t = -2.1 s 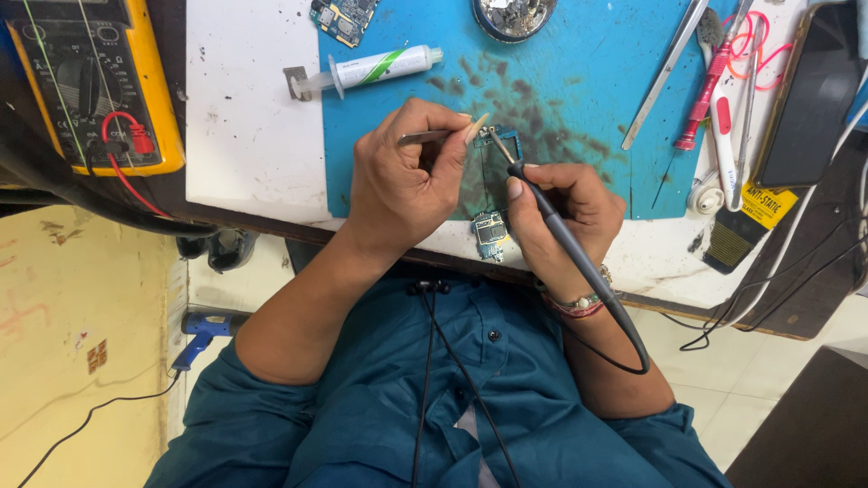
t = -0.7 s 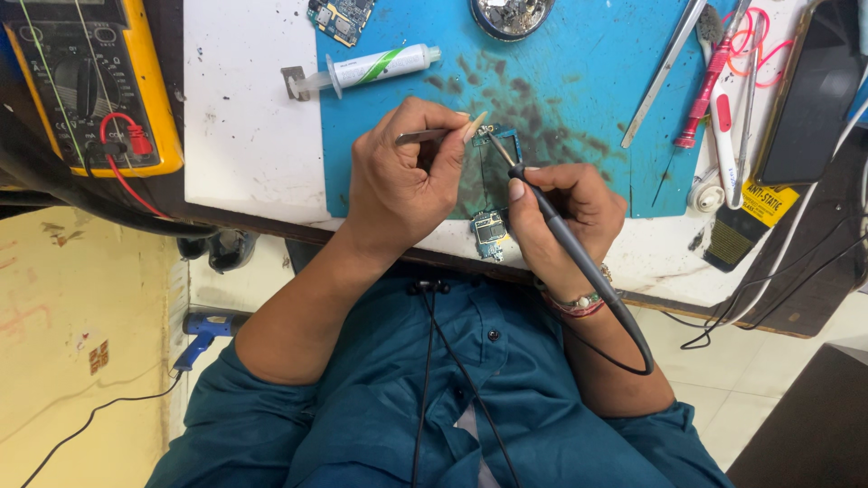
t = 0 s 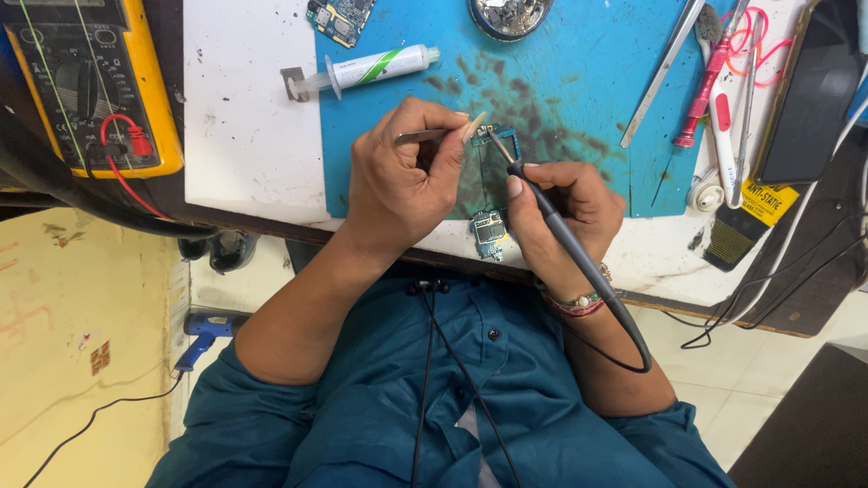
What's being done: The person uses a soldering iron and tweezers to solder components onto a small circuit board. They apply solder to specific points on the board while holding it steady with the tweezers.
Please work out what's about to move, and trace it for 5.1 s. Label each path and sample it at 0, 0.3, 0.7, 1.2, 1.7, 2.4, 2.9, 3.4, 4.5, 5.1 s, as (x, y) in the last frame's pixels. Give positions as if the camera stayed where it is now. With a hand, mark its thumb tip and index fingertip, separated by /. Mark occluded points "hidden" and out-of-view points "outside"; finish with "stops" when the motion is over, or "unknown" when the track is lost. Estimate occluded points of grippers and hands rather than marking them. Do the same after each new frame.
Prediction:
dark curved-tip tweezers: (431, 134) (432, 134) (432, 135) (431, 135) (431, 134) (433, 134) (432, 134) (432, 134) (432, 134) (407, 136)
C-shaped blue circuit board: (492, 228) (492, 228) (492, 228) (492, 228) (492, 228) (492, 228) (492, 228) (492, 228) (492, 228) (554, 129)
left hand: (466, 126)/(456, 122) (465, 126)/(457, 122) (466, 123)/(459, 120) (466, 124)/(457, 120) (465, 124)/(456, 120) (466, 125)/(459, 121) (465, 125)/(456, 121) (465, 122)/(459, 119) (465, 124)/(457, 120) (446, 125)/(435, 120)
right hand: (517, 179)/(532, 174) (517, 178)/(531, 171) (517, 178)/(530, 173) (518, 180)/(533, 176) (519, 181)/(534, 177) (517, 179)/(533, 173) (523, 181)/(539, 174) (522, 182)/(537, 175) (539, 172)/(556, 149) (548, 187)/(572, 144)

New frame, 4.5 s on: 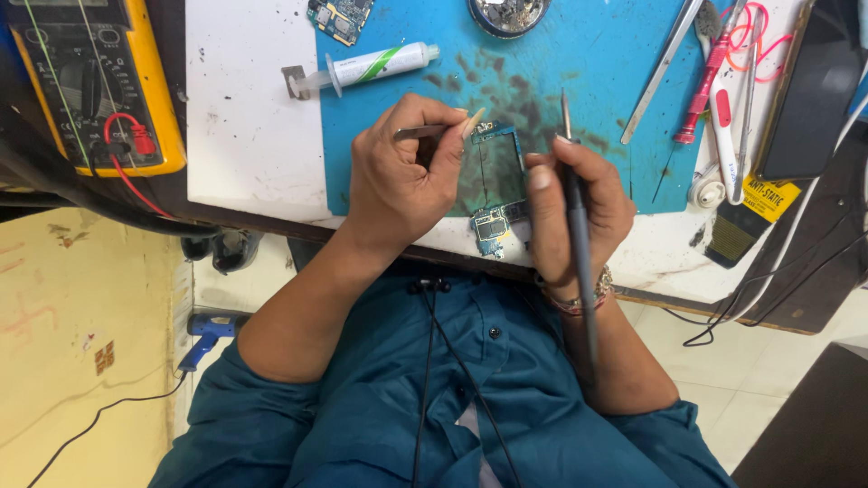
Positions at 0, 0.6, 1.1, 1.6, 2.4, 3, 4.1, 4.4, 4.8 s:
grey soldering iron: (578, 224) (559, 214) (530, 217) (500, 199) (607, 265) (594, 255) stops
dark curved-tip tweezers: (431, 130) (407, 131) (409, 136) (386, 144) (506, 147) (507, 146) (497, 149) (499, 145) (497, 142)
C-shaped blue circuit board: (496, 222) (554, 127) (558, 107) (561, 45) stops
left hand: (465, 120)/(457, 116) (446, 120)/(434, 115) (452, 123)/(438, 117) (422, 130)/(407, 120) (542, 143)/(534, 135) (542, 142)/(532, 138) (526, 142)/(518, 140) stops
right hand: (539, 168)/(555, 145) (548, 183)/(571, 140) (494, 195)/(540, 159) (505, 166)/(496, 146) (582, 210)/(598, 197) (563, 202)/(576, 196) (556, 201)/(571, 195) stops

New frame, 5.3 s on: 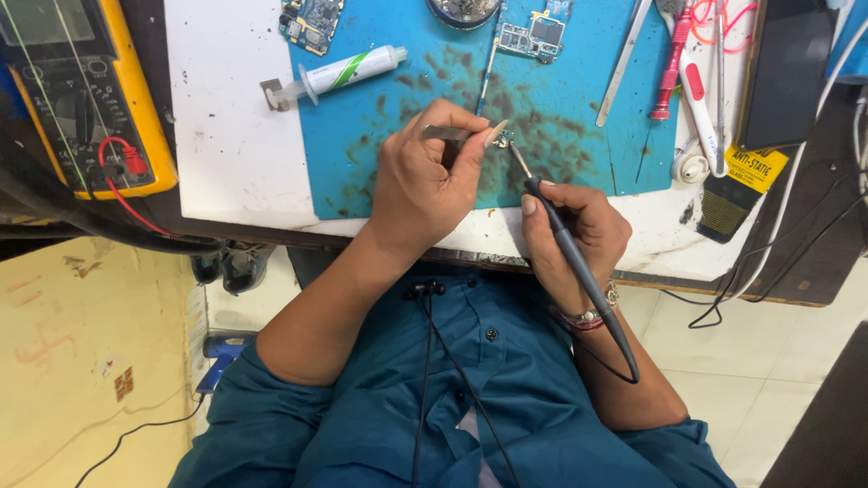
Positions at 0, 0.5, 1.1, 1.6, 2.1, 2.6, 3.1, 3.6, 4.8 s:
grey soldering iron: (570, 249) (559, 249) (474, 167) (442, 157) (569, 218) (547, 219) stops
dark curved-tip tweezers: (454, 134) (448, 135) (347, 113) (313, 104) (403, 147) (406, 152) stops
C-shaped blue circuit board: (521, 39) (521, 39) (505, 35) (440, 18) (432, 21) stops
left hand: (488, 128)/(477, 128) (484, 127)/(475, 129) (373, 97)/(368, 94) (341, 86)/(340, 73) (440, 138)/(438, 121) (438, 140)/(440, 124) stops
right hand: (531, 197)/(547, 189) (524, 200)/(539, 190) (462, 119)/(472, 89) (434, 120)/(430, 91) (525, 168)/(534, 152) (499, 173)/(514, 168) stops

